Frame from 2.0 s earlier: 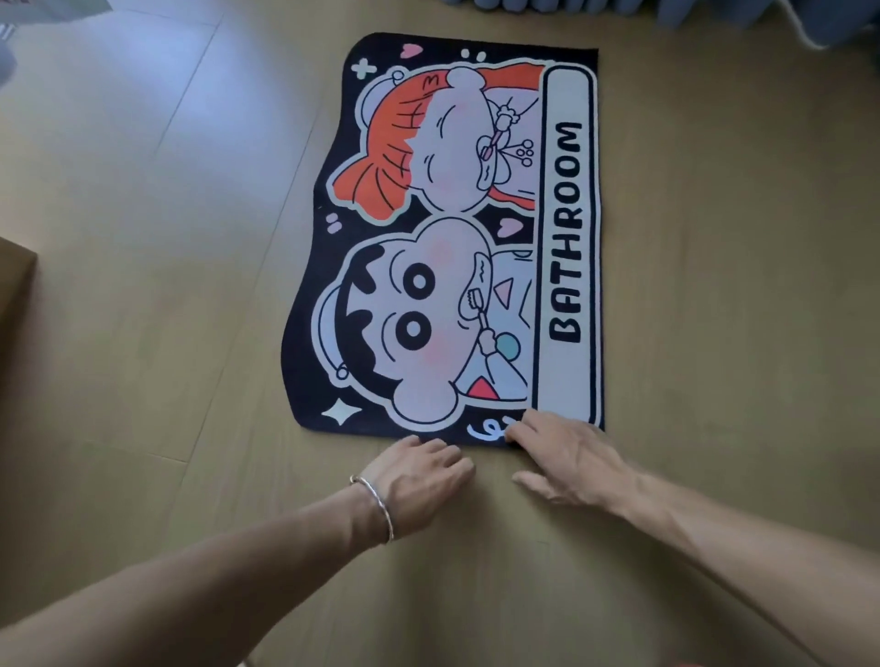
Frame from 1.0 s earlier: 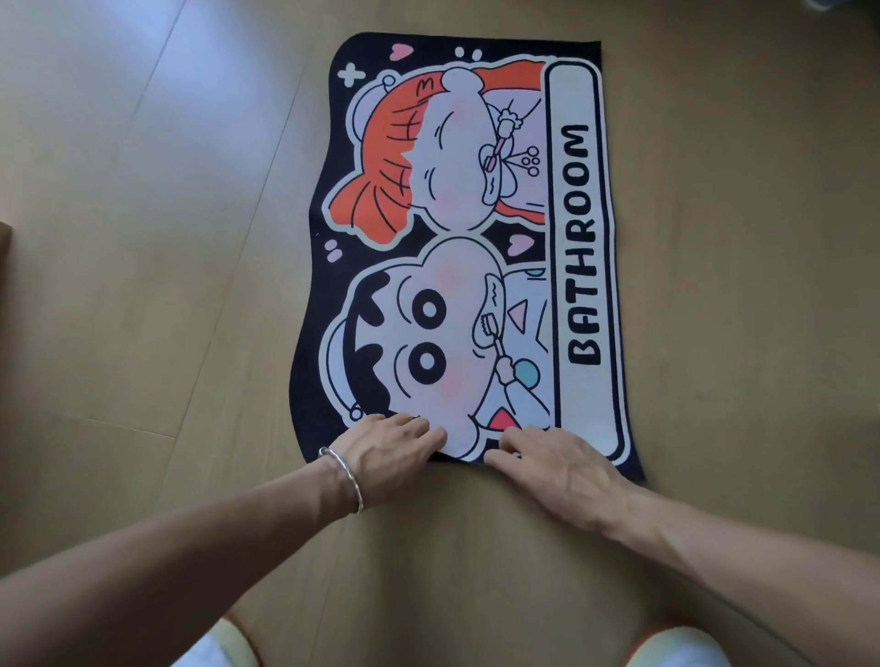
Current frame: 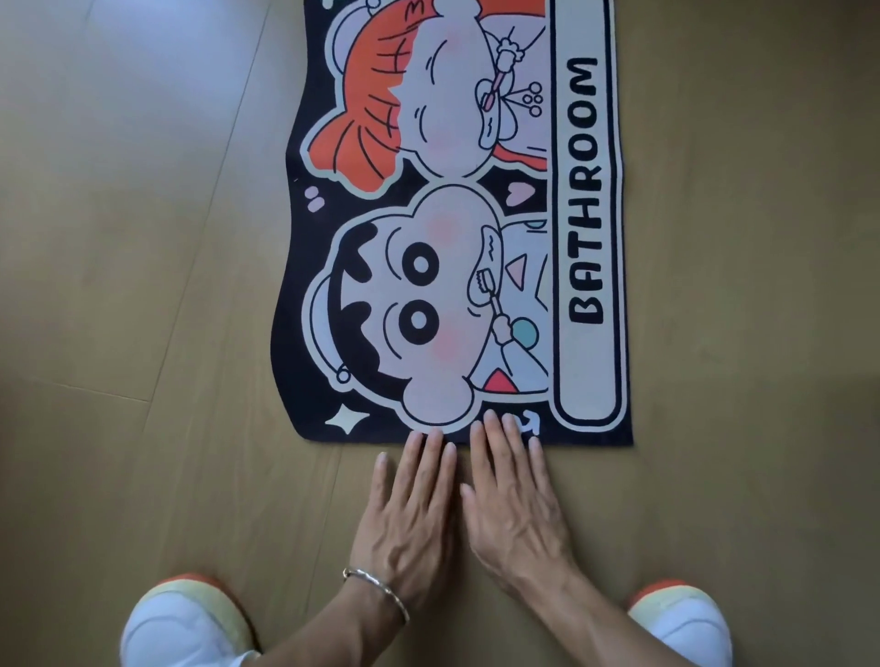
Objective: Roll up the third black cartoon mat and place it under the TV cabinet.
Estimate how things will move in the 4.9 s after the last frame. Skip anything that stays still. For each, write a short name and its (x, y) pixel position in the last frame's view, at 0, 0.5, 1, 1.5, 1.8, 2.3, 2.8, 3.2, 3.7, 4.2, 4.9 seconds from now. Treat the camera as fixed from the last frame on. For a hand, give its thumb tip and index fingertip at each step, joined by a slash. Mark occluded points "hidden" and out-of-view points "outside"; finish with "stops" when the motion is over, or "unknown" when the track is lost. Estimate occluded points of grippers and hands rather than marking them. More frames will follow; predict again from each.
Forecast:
left hand: (439, 503)/(441, 440) (447, 502)/(440, 433) (443, 501)/(446, 439) (453, 456)/(450, 389) (457, 450)/(446, 390) (456, 416)/(449, 359) (457, 384)/(446, 336) (413, 400)/(439, 375) (405, 418)/(443, 395) (421, 397)/(432, 388) (392, 386)/(405, 378)
right hand: (466, 470)/(488, 419) (470, 480)/(488, 424) (476, 491)/(480, 427) (468, 430)/(487, 388) (468, 410)/(477, 366) (467, 380)/(477, 340) (464, 369)/(477, 337) (472, 397)/(472, 372) (473, 434)/(490, 410) (483, 404)/(482, 400) (485, 396)/(493, 387)

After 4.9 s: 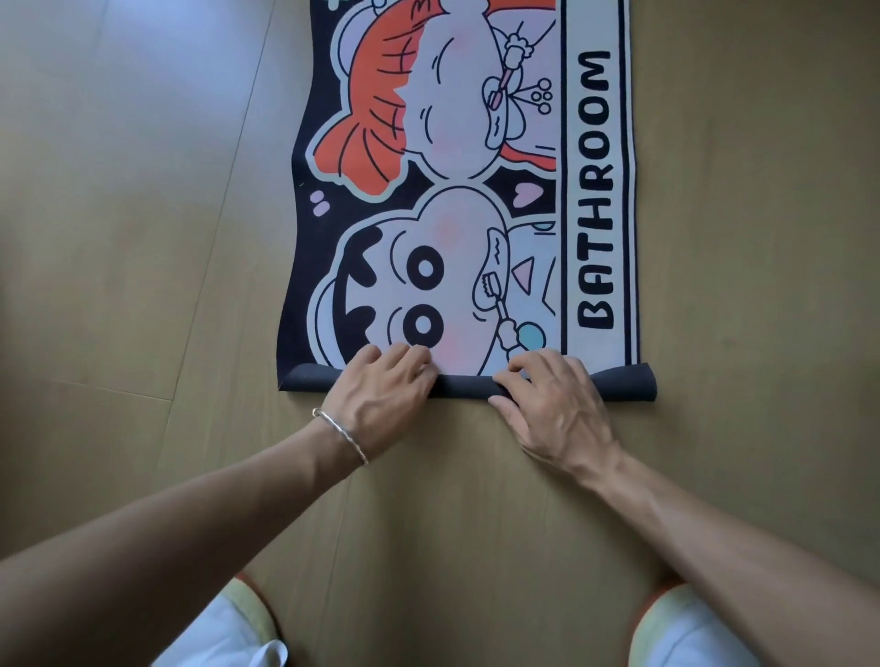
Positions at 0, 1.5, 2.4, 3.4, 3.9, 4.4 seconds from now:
black cartoon bathroom mat: (463, 204) (467, 177) (465, 158) (454, 163) (436, 197) (434, 199)
left hand: (405, 381)/(418, 372) (459, 284)/(440, 243) (430, 279)/(413, 256) (400, 326)/(365, 299) (380, 376)/(371, 338) (439, 411)/(440, 352)
right hand: (499, 388)/(507, 380) (489, 261)/(514, 221) (463, 296)/(476, 271) (496, 308)/(503, 285) (487, 336)/(493, 312) (487, 365)/(492, 314)

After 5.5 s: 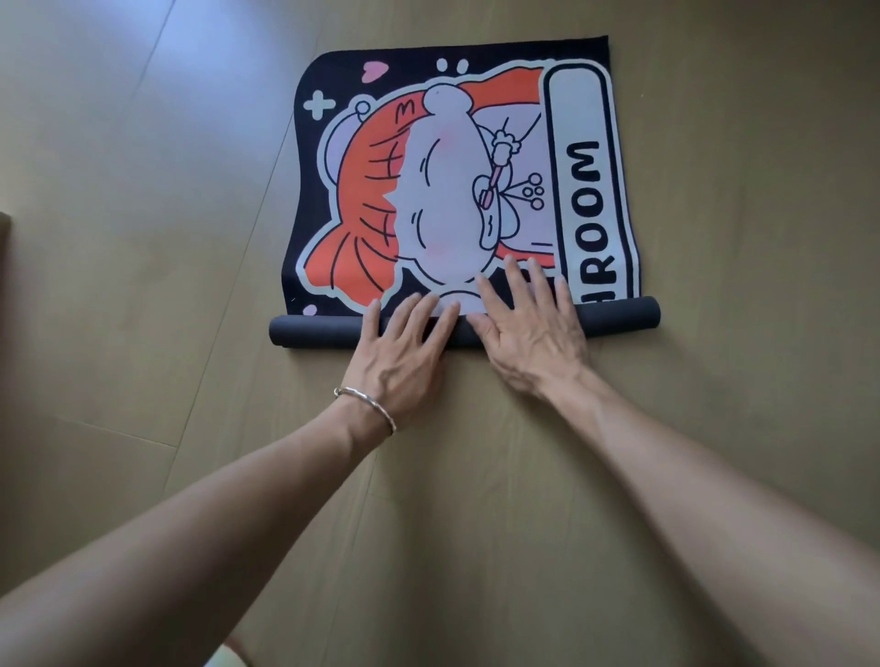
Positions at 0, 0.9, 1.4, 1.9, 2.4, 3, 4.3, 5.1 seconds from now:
black cartoon bathroom mat: (459, 213) (440, 354) (444, 351) (443, 326) (443, 300) (444, 282) (443, 408) (446, 345)
left hand: (431, 362)/(438, 307) (393, 534)/(433, 475) (423, 531)/(430, 464) (452, 420)/(429, 363) (447, 399)/(425, 343) (452, 348)/(439, 303) (418, 451)/(410, 406) (430, 375)/(410, 330)
right hand: (472, 310)/(480, 266) (448, 501)/(463, 435) (446, 480)/(461, 449) (456, 435)/(475, 408) (448, 349)/(468, 314) (444, 342)/(456, 294) (440, 436)/(455, 396) (438, 334)/(459, 293)

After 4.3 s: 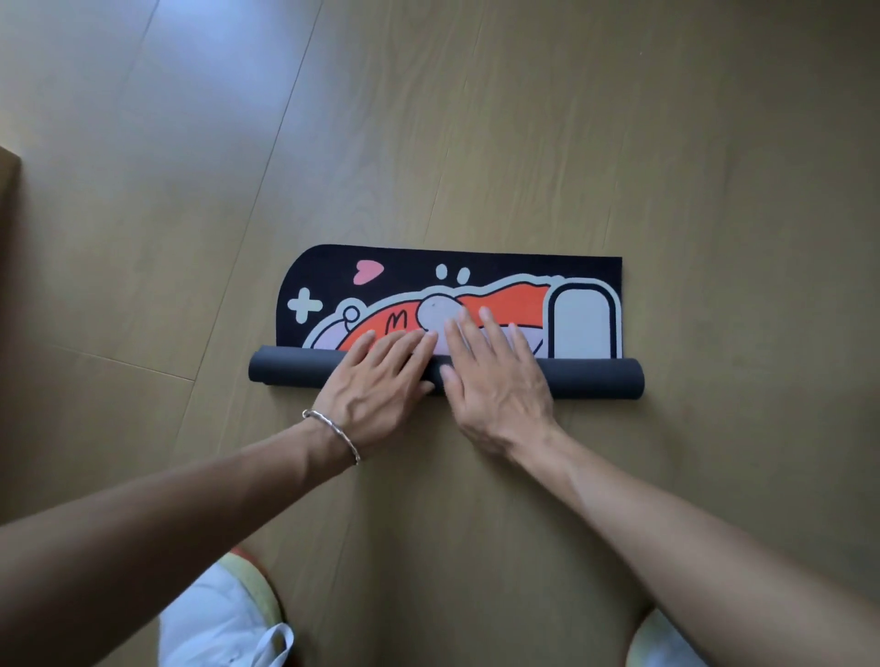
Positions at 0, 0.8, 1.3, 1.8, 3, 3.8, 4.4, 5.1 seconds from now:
black cartoon bathroom mat: (448, 344) (452, 282) (454, 268) (453, 278) outside hidden outside outside
left hand: (425, 380)/(416, 344) (438, 310)/(417, 272) (439, 256)/(439, 235) (445, 276)/(444, 241) outside outside outside outside
right hand: (446, 367)/(458, 336) (446, 271)/(464, 238) (475, 251)/(488, 257) (463, 275)/(476, 255) outside unknown

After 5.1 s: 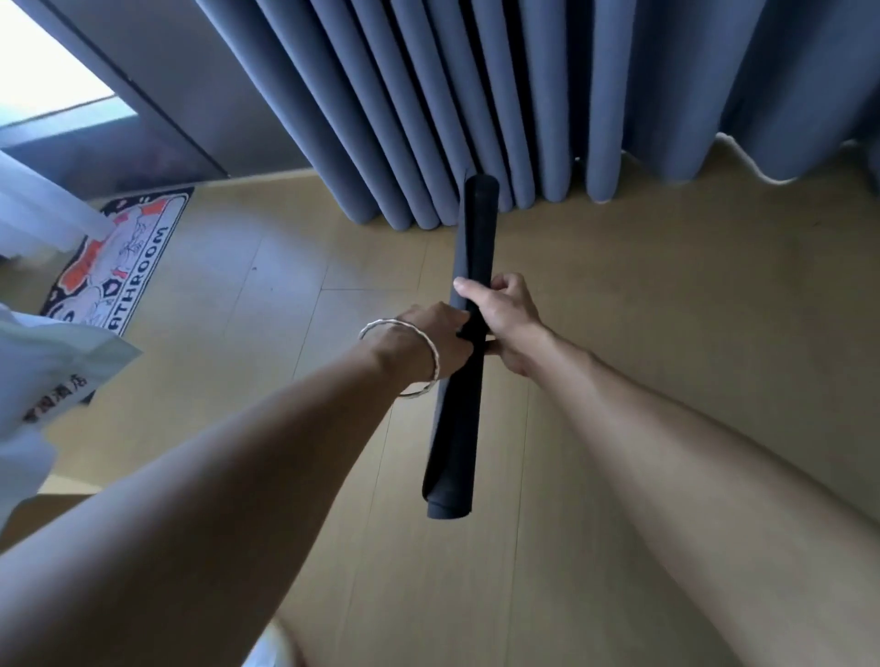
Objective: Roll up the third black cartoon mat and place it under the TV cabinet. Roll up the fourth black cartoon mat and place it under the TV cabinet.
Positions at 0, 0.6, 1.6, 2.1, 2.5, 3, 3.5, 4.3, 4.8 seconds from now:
black cartoon bathroom mat: (465, 347) (580, 371) outside outside outside outside outside outside hidden
left hand: (468, 331)/(470, 330) (584, 410)/(575, 352) outside outside outside outside (723, 446)/(768, 403) (402, 235)/(419, 215) (209, 215)/(213, 219)
right hand: (457, 276)/(488, 289) (563, 325)/(595, 313) outside outside outside outside (800, 404)/(805, 387) (428, 214)/(434, 212) (168, 183)/(179, 195)

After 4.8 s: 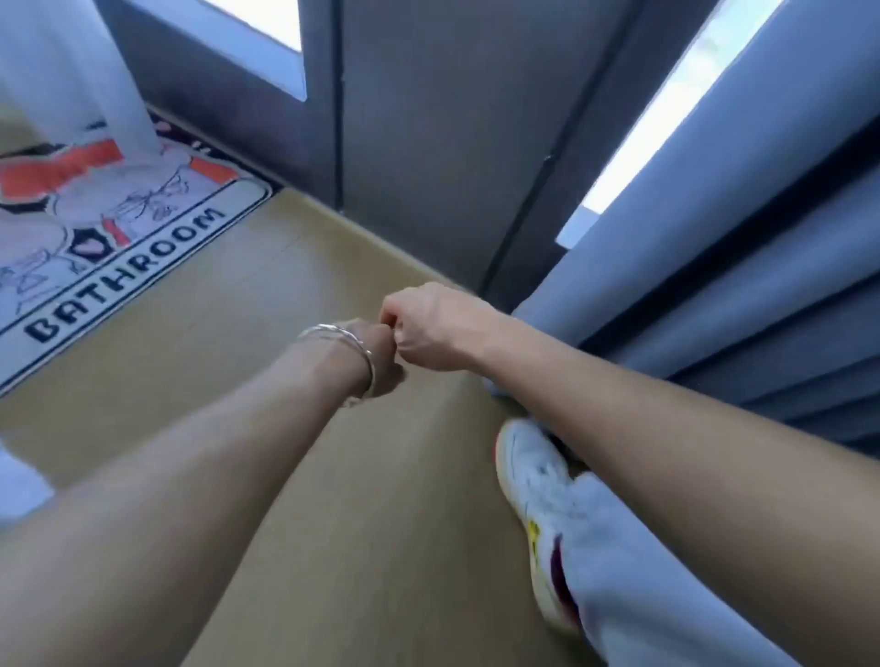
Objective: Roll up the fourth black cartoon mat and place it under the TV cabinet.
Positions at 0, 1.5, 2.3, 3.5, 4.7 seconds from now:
black cartoon bathroom mat: (89, 241) (89, 241) (89, 241) (133, 282) (152, 303)
left hand: (401, 370)/(384, 355) (155, 449)/(132, 446) (73, 400)/(63, 395) (210, 346)/(211, 354) (252, 383)/(226, 375)
right hand: (401, 330)/(389, 334) (144, 416)/(84, 383) (139, 395)/(93, 387) (247, 295)/(254, 285) (275, 256)/(250, 243)

